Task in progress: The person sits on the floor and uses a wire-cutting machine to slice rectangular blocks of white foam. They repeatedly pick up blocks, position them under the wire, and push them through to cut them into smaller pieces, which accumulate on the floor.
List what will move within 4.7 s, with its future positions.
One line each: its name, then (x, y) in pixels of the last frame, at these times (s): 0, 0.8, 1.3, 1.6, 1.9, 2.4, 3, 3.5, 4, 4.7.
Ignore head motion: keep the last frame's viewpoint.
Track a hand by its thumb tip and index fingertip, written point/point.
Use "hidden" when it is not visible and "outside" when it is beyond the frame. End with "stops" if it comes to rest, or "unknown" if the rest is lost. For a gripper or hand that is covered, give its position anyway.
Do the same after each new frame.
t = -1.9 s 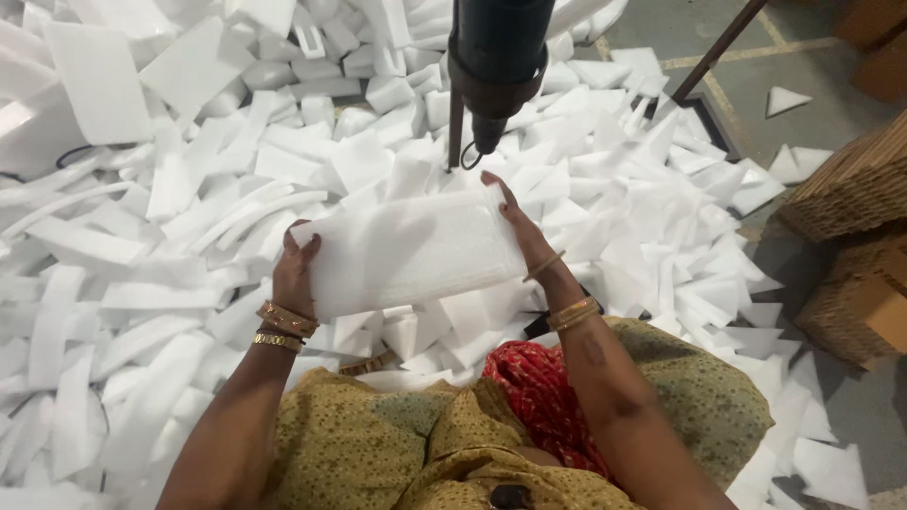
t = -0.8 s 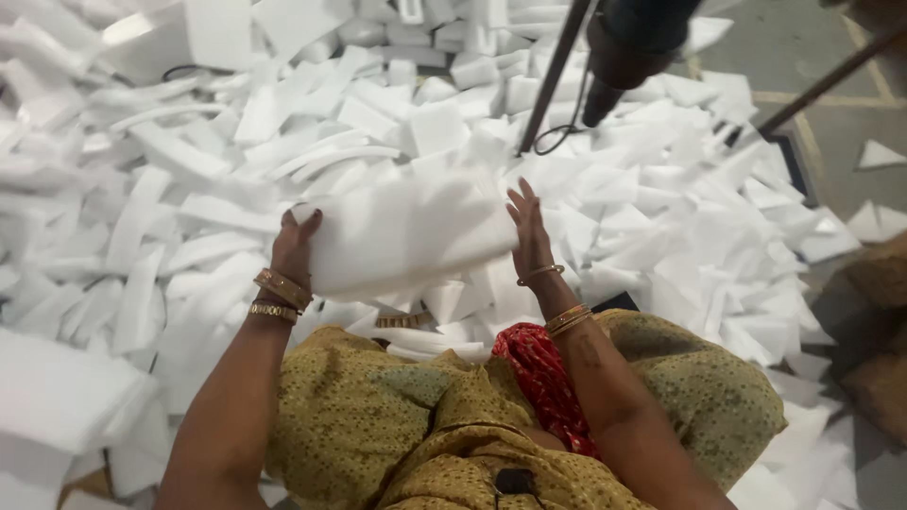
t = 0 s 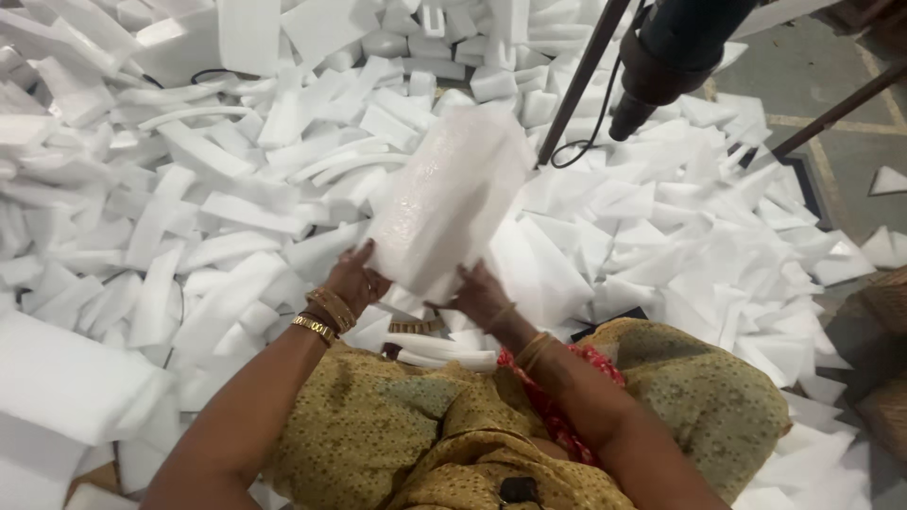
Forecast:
white foam box: (451, 198) (567, 278) (586, 286) (593, 254) (614, 224) (629, 203) (585, 234) (559, 226) (577, 240) (597, 213)
left hand: (370, 240)/(377, 244) (500, 209)/(506, 175) (506, 225)/(515, 226) (510, 209)/(511, 199) (536, 183)/(530, 165) (543, 138)/(549, 132) (485, 183)/(489, 162) (440, 183)/(484, 190) (484, 215)/(489, 187) (528, 169)/(526, 144)
right hand: (467, 268)/(458, 270) (631, 242)/(608, 242) (693, 223)/(690, 238) (679, 234)/(676, 218) (711, 227)/(713, 211) (736, 209)/(736, 196) (675, 229)/(680, 212) (661, 295)/(649, 293) (707, 232)/(704, 221) (583, 176)/(609, 163)

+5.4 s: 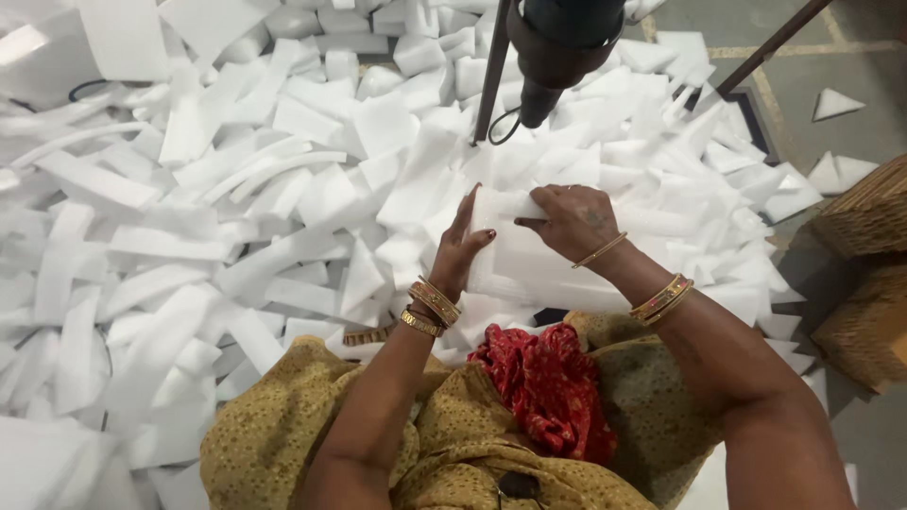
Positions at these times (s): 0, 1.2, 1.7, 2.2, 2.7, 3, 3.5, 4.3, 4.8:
white foam box: (574, 258) (575, 146) (564, 229) (453, 255) (232, 160) (208, 155) (204, 136) (309, 229) (436, 272)
small white foam end piece: hidden hidden hidden hidden hidden hidden (344, 197) (447, 213) (555, 252)
left hand: (490, 236)/(478, 186) (497, 105)/(464, 98) (470, 182)/(485, 189) (437, 203)/(429, 189) (85, 158)/(102, 162) (61, 162)/(78, 157) (86, 171)/(92, 168) (179, 184)/(201, 197) (306, 211)/(337, 232)
right hand: (520, 222)/(540, 204) (552, 161)/(562, 131) (512, 230)/(520, 204) (453, 220)/(443, 209) (414, 193)/(414, 189) (372, 253)/(375, 248) (336, 204)/(351, 193) (464, 233)/(488, 197) (539, 257)/(552, 241)

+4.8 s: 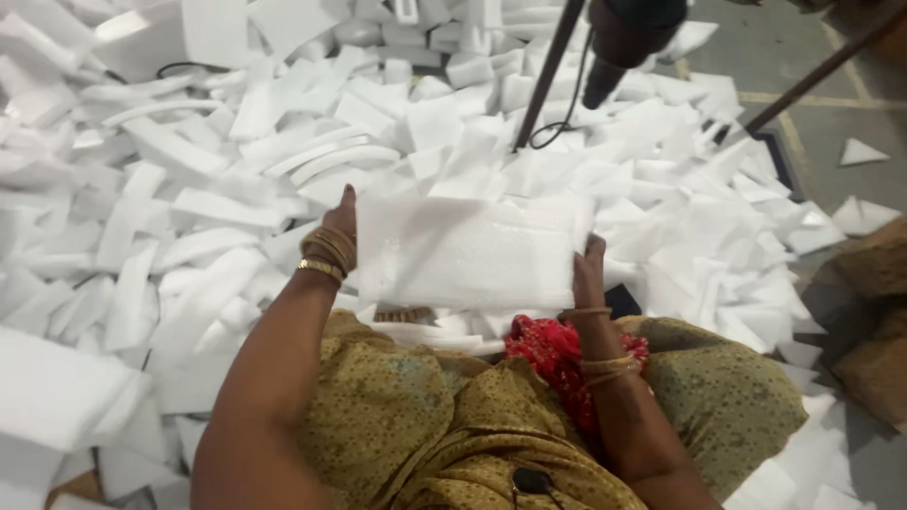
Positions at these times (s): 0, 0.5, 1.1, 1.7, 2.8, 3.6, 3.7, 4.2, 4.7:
white foam box: (465, 252) (486, 246) (463, 220) (466, 222) (477, 227) (476, 226) (476, 227) (472, 188) (462, 184)
small white foam end piece: (581, 244) (592, 268) (595, 226) (583, 238) (589, 239) (587, 238) (586, 239) (587, 173) (571, 176)
left hand: (351, 182)/(376, 207) (397, 181)/(400, 183) (375, 190)/(362, 168) (365, 185)/(379, 193) (386, 192)/(393, 198) (390, 193)/(397, 192) (390, 196)/(398, 184) (367, 174)/(353, 167) (355, 171)/(358, 162)
right hand: (566, 247)/(579, 234) (593, 252)/(572, 246) (598, 249)/(612, 225) (581, 244)/(589, 218) (597, 219)/(577, 217) (592, 216)/(580, 200) (588, 219)/(583, 192) (584, 146)/(580, 124) (566, 143)/(565, 115)

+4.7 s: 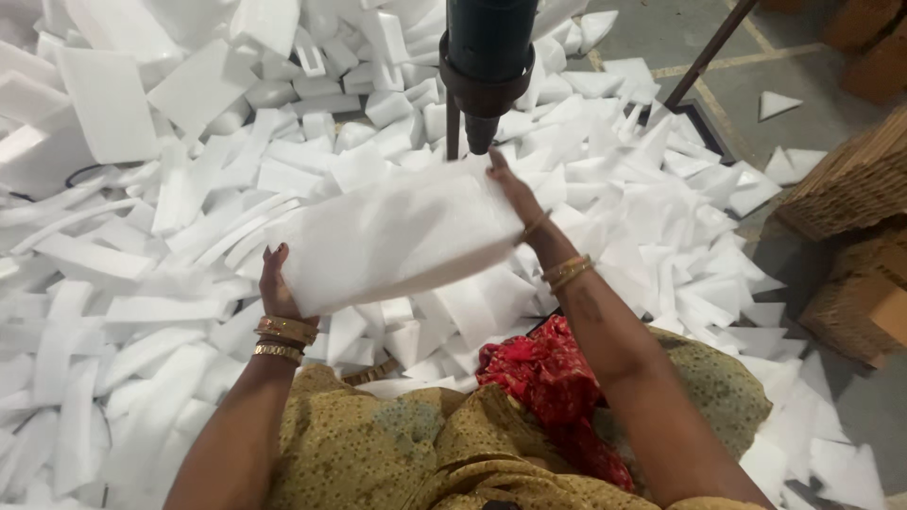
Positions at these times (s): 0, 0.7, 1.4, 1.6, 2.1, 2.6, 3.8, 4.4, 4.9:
white foam box: (397, 235) (403, 286) (424, 286) (434, 291) (453, 348) (456, 356) (524, 254) (509, 310) (482, 339)
small white foam end piece: (503, 201) (507, 269) (495, 223) (480, 211) (371, 267) (348, 304) (430, 219) (420, 270) (388, 305)
left hand: (281, 250)/(286, 237) (293, 280)/(283, 269) (334, 305)/(328, 316) (357, 320)/(367, 327) (337, 283)/(335, 214) (356, 299)/(369, 253) (443, 184)/(444, 163) (426, 213)/(441, 206) (397, 245)/(402, 220)
right hand: (490, 172)/(483, 143) (496, 231)/(483, 203) (460, 325)/(454, 323) (478, 313)/(475, 316) (514, 313)/(492, 316) (504, 335)/(490, 327) (531, 232)/(505, 187) (504, 273)/(481, 246) (474, 322)/(453, 271)

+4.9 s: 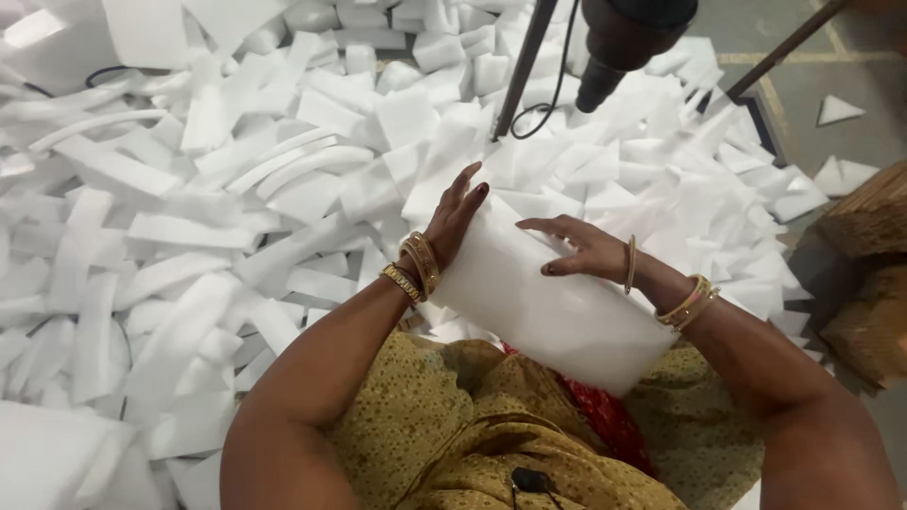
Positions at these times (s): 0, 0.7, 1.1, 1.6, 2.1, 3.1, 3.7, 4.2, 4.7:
white foam box: (550, 295) (591, 245) (531, 251) (528, 256) (596, 228) (629, 213) (585, 256) (572, 261) (611, 199)
small white foam end piece: (458, 248) (469, 235) (475, 232) (461, 246) (489, 197) (521, 181) (493, 236) (470, 240) (513, 182)
left hand: (482, 185)/(480, 163) (466, 188)/(478, 202) (494, 218)/(466, 183) (490, 206)/(464, 184) (495, 171)/(484, 154) (535, 161)/(524, 124) (509, 223)/(500, 161) (486, 197)/(480, 182) (534, 152)/(501, 138)
right hand: (543, 276)/(522, 224) (518, 293)/(525, 261) (549, 252)/(573, 190) (537, 236)/(552, 208) (559, 192)/(578, 161) (588, 178)/(608, 151) (552, 224)/(564, 199) (537, 258)/(539, 207) (585, 212)/(586, 178)

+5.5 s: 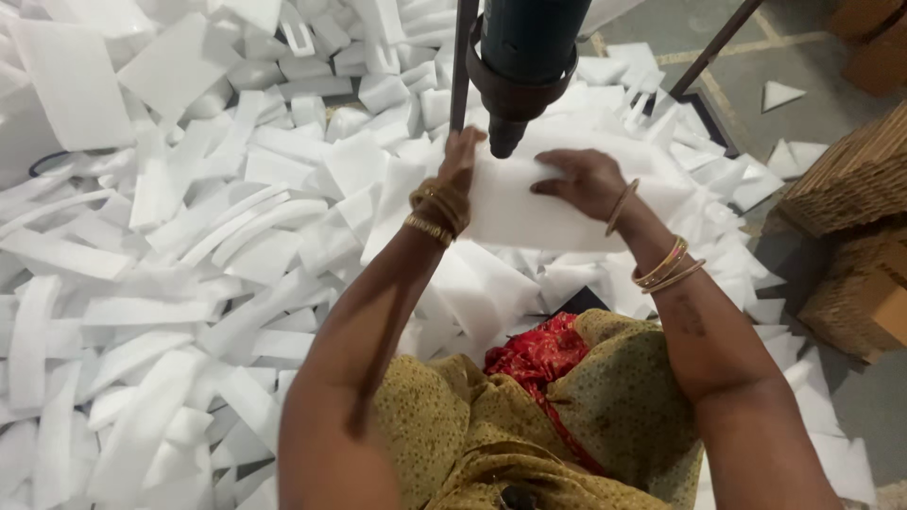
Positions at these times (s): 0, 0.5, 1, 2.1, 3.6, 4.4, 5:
white foam box: (574, 191) (534, 274) (531, 278) (508, 275) (537, 244) (519, 266) (446, 240)
small white foam end piece: (475, 177) (442, 268) (445, 278) (404, 275) (413, 255) (394, 281) (321, 268)
left hand: (482, 134)/(478, 132) (436, 181)/(438, 169) (454, 209)/(464, 186) (360, 214)/(376, 235) (426, 251)/(400, 213) (400, 264)/(382, 215) (339, 251)/(298, 214)
right hand: (537, 190)/(540, 159) (501, 246)/(497, 239) (503, 241)/(496, 238) (601, 242)/(587, 230) (657, 209)/(617, 214) (622, 244)/(597, 206) (555, 236)/(538, 188)

